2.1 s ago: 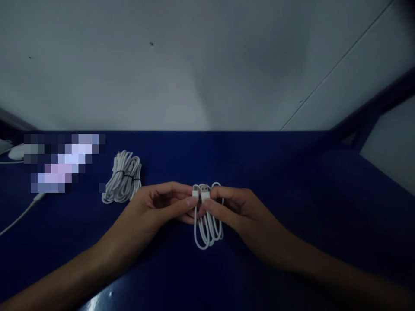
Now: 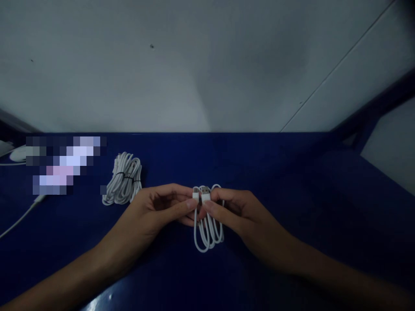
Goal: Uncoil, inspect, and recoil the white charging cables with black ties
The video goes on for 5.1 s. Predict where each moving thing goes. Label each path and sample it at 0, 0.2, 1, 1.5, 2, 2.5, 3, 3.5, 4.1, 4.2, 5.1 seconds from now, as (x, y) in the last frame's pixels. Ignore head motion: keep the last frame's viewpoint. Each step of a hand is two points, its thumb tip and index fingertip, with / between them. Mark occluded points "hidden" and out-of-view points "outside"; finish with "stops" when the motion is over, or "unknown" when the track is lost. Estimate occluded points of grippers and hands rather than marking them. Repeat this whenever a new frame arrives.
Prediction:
white USB charging cable: (208, 221) (208, 221) (209, 221) (210, 226) (213, 227) (209, 224) (213, 232) (207, 230) (213, 231) stops
left hand: (199, 202)/(205, 196) (200, 203)/(206, 195) (200, 204)/(207, 195) (199, 200)/(208, 191) (201, 203)/(209, 201) (200, 205)/(204, 199) (202, 211)/(205, 211) (198, 202)/(201, 200) (206, 210)/(210, 193) (205, 209)/(207, 194) (203, 209)/(205, 194)
right hand: (201, 203)/(198, 222) (200, 203)/(197, 222) (200, 204)/(196, 222) (201, 204)/(197, 222) (211, 193)/(207, 225) (203, 207)/(191, 223) (200, 224)/(208, 226) (201, 204)/(189, 228) (206, 190)/(209, 231) (208, 191)/(210, 226) (204, 198)/(196, 232)

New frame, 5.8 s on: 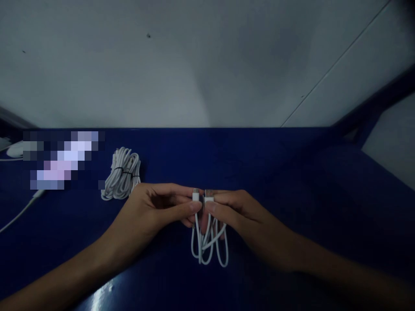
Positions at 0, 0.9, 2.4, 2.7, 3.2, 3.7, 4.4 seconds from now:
right hand: (201, 201)/(202, 237) (199, 203)/(196, 233) (199, 202)/(193, 230) stops

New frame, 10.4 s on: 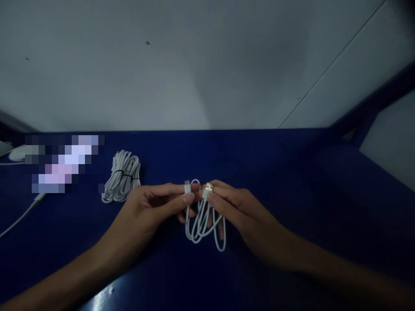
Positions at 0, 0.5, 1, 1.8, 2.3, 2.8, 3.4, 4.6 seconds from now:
white USB charging cable: (204, 216) (207, 220) (208, 220) (203, 218) (200, 220) (192, 194) stops
left hand: (196, 196)/(197, 209) (198, 199)/(205, 196) (199, 200)/(205, 200) (186, 187)/(208, 188) (189, 192)/(225, 205) (177, 176)/(205, 173) (180, 179)/(202, 174) (175, 174)/(194, 173)
right hand: (203, 192)/(198, 216) (201, 192)/(199, 220) (201, 192)/(193, 218) (208, 217)/(193, 228) (207, 213)/(188, 214) (219, 178)/(207, 168) (213, 180)/(202, 190) (210, 189)/(216, 189)

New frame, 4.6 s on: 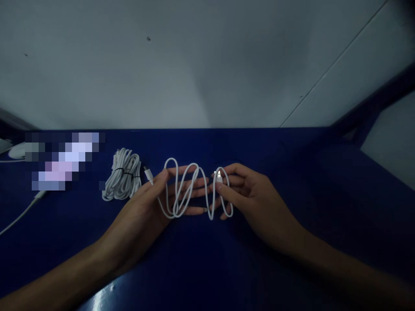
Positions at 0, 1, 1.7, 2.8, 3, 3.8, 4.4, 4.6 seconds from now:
white USB charging cable: (193, 188) (192, 188) (195, 190) (197, 207) (196, 208) (195, 211) (197, 221) (196, 217)
left hand: (175, 168)/(194, 169) (172, 169)/(193, 173) (173, 173)/(190, 183) (184, 183)/(185, 213) (185, 181)/(192, 214) (191, 190)/(204, 233) (193, 196)/(199, 247) (194, 195)/(203, 245)
right hand: (209, 184)/(216, 184) (206, 182)/(201, 189) (213, 172)/(229, 190) (206, 185)/(219, 202) (205, 187)/(219, 203) (205, 187)/(201, 191) (208, 199)/(198, 203) (208, 193)/(198, 198)

